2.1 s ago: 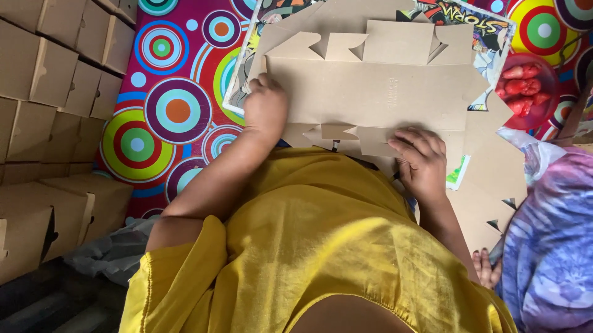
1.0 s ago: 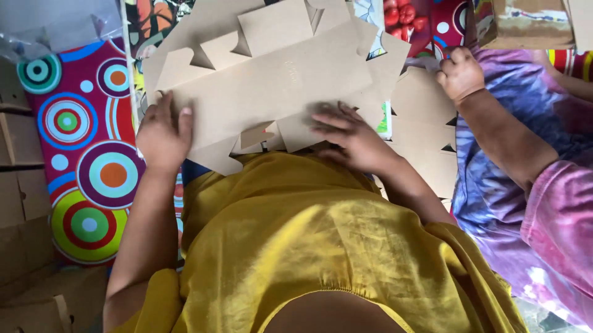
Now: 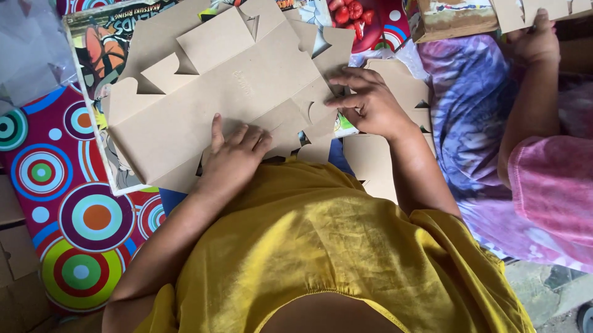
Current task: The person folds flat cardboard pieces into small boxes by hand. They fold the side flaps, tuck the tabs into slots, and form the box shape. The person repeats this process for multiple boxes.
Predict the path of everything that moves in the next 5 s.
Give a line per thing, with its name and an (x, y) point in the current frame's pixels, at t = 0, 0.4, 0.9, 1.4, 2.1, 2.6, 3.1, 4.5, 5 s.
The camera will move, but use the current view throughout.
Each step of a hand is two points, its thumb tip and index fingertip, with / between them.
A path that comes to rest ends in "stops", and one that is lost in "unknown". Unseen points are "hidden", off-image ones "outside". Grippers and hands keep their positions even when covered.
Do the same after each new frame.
brown cardboard box blank: (222, 97) (217, 108) (212, 98) (204, 100) (211, 100) (209, 104) (213, 97) (189, 87) (198, 55)
left hand: (252, 151)/(267, 137) (233, 142)/(250, 120) (256, 102)/(259, 109) (256, 97)/(260, 108) (263, 102)/(258, 112) (260, 109)/(266, 122) (262, 107)/(268, 117) (139, 65)/(111, 31) (213, 86)/(207, 71)
right hand: (345, 107)/(329, 106) (321, 104)/(315, 110) (284, 94)/(284, 93) (270, 94)/(268, 105) (265, 86)/(263, 100) (255, 107)/(257, 118) (259, 114)/(259, 121) (229, 149)/(222, 125) (238, 113)/(228, 107)

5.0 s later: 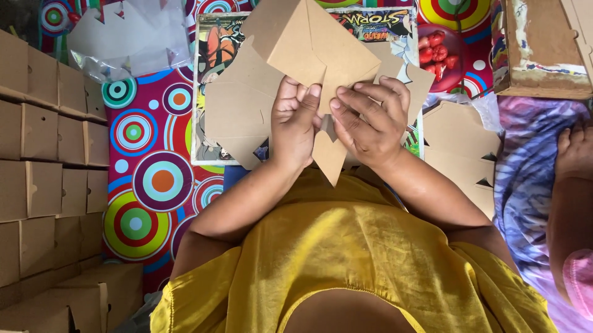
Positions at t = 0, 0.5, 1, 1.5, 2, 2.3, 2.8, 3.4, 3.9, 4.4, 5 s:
brown cardboard box blank: (315, 60) (323, 60) (328, 60) (341, 105) (345, 137) (329, 166) (346, 157) (330, 143) (342, 129) (330, 115) (340, 126)
left hand: (314, 89)/(312, 75) (313, 82)/(312, 73) (328, 95)/(325, 90) (330, 150)/(337, 92) (308, 192)/(311, 117) (290, 168)/(305, 151) (332, 159)/(329, 149) (337, 124)/(338, 126) (327, 167)/(327, 140) (311, 80)/(311, 87) (334, 120)/(330, 127)
right hand: (336, 113)/(329, 107) (335, 110)/(332, 109) (338, 98)/(334, 101) (390, 52)/(387, 47) (408, 79)/(373, 78) (364, 113)/(354, 109) (430, 113)/(424, 81) (334, 140)/(359, 99) (360, 98)/(363, 84) (391, 71)/(396, 69) (355, 107)/(358, 91)

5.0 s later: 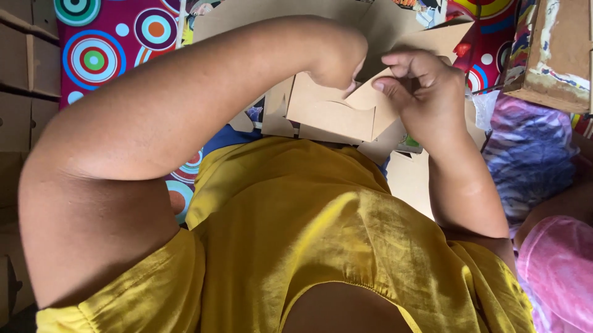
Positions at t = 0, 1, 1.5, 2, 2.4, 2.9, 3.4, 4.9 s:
brown cardboard box blank: (357, 97) (354, 146) (354, 144) (355, 143) (356, 141) (351, 141) (352, 141) (332, 41)
left hand: (351, 90)/(343, 96) (353, 153)/(344, 148) (354, 136)/(350, 134) (344, 139)/(345, 137) (349, 146)/(353, 146) (343, 142)/(350, 139) (336, 147)/(338, 148) (333, 52)/(319, 38)
right hand: (379, 78)/(388, 59) (363, 139)/(366, 131) (359, 134)/(365, 131) (352, 147)/(364, 115) (359, 145)/(362, 135) (346, 138)/(356, 135) (355, 131)/(365, 137) (374, 108)/(371, 96)

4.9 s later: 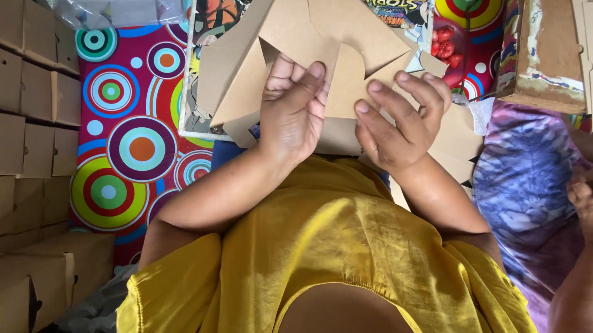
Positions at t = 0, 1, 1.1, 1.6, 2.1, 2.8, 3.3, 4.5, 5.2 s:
brown cardboard box blank: (320, 60) (326, 57) (325, 58) (309, 68) (333, 67) (327, 79) (321, 91) (324, 86) (322, 86)
left hand: (321, 69)/(308, 59) (336, 89)/(328, 69) (335, 88)/(323, 93) (382, 113)/(353, 42) (313, 119)/(315, 100) (279, 95)/(281, 72) (273, 102)/(277, 80) (279, 115)/(271, 70) (297, 129)/(298, 87)
right hand: (363, 117)/(359, 106) (361, 98)/(355, 101) (364, 94)/(356, 100) (389, 71)/(385, 58) (368, 105)/(378, 94) (387, 36)/(378, 36) (365, 86)/(362, 82) (356, 104)/(358, 77) (352, 105)/(348, 82)

